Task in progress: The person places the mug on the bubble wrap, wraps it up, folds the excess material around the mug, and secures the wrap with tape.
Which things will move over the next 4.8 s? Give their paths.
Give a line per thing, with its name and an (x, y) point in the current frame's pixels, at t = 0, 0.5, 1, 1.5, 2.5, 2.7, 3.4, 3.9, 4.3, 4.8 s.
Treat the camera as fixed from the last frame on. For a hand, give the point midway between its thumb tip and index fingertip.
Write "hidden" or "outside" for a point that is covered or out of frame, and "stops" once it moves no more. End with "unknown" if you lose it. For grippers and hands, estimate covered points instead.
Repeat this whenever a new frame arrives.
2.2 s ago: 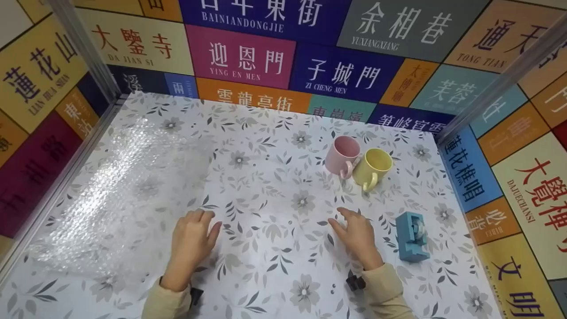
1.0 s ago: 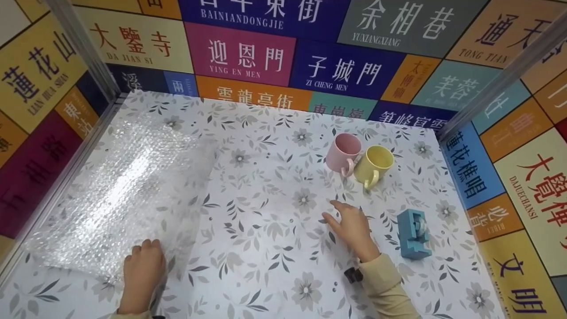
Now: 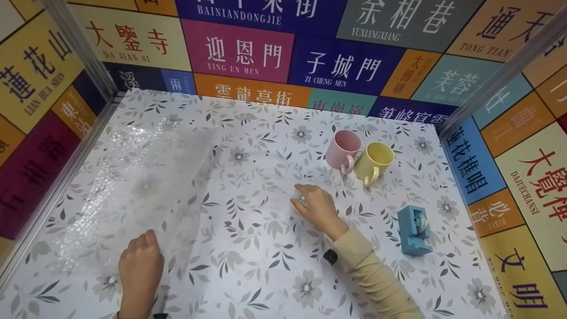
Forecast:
clear bubble wrap sheet: (142, 193) (159, 190) (173, 189) (191, 188) (257, 186) (263, 190) (283, 203) (288, 208) (287, 213) (287, 217)
left hand: (155, 238) (163, 236) (175, 236) (168, 233) (213, 214) (221, 214) (236, 227) (243, 239) (235, 247) (231, 252)
right hand: (299, 188) (266, 157) (256, 149) (271, 152) (338, 184) (346, 193) (354, 231) (359, 251) (358, 260) (356, 269)

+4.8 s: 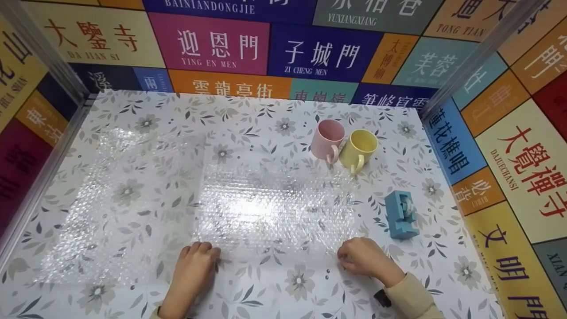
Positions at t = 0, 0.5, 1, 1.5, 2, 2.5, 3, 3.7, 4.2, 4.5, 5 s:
yellow mug: (359, 149) (359, 149) (359, 149) (359, 149) (358, 149) (359, 149) (364, 147) (363, 146) (338, 157) (322, 166) (307, 175)
left hand: (219, 251) (222, 251) (217, 242) (203, 245) (204, 246) (204, 245) (206, 245) stops
right hand: (347, 257) (346, 259) (361, 207) (369, 160) (363, 157) (367, 157) (373, 156) (376, 157) (357, 170) (343, 178) (329, 186)

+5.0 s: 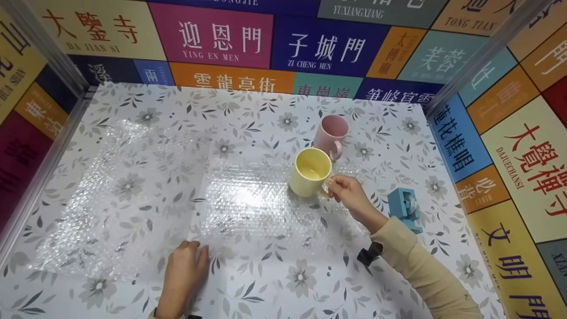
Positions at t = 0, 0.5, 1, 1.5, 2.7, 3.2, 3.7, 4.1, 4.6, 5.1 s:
clear bubble wrap sheet: (281, 209) (281, 209) (281, 209) (281, 209) (283, 208) (289, 207) (293, 206) stops
yellow mug: (311, 172) (296, 186) (288, 193) stops
left hand: (211, 240) (211, 241) (211, 240) (209, 241) (233, 205) (260, 184) (282, 171) (294, 167) (297, 180) (294, 194)
right hand: (332, 183) (319, 194) (312, 200) (311, 204) (338, 188) (348, 185) (352, 185) stops

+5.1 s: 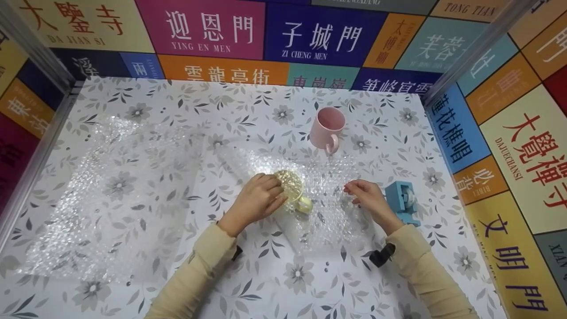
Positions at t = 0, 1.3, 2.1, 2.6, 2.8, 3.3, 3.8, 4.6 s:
left hand: (290, 190) (280, 195) (279, 195) (280, 195) (281, 195) (281, 196) (280, 196) (280, 190)
right hand: (352, 181) (350, 178) (357, 163) (353, 166) (354, 167) (347, 162) (324, 170) (304, 180)

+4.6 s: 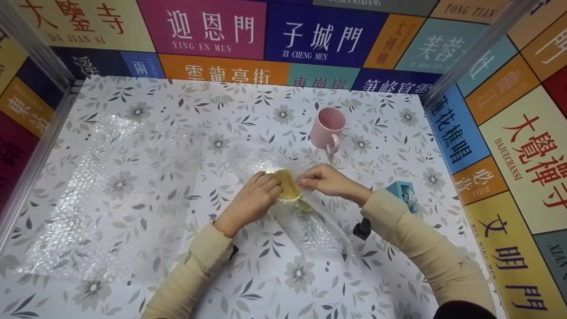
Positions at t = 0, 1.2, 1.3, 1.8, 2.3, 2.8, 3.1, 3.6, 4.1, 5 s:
left hand: (281, 189) (253, 193) (254, 194) (255, 195) (253, 187) (242, 169) (256, 171) (260, 173) (268, 177) (270, 170)

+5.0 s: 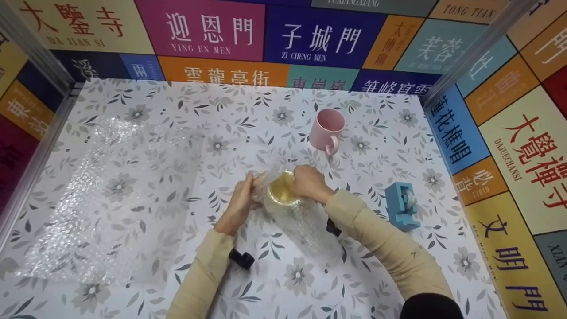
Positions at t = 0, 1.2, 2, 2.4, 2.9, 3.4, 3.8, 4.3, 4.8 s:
right hand: (301, 179) (315, 183) (330, 227) (329, 226) (324, 228) (324, 225) (325, 220) (323, 216) (322, 210)

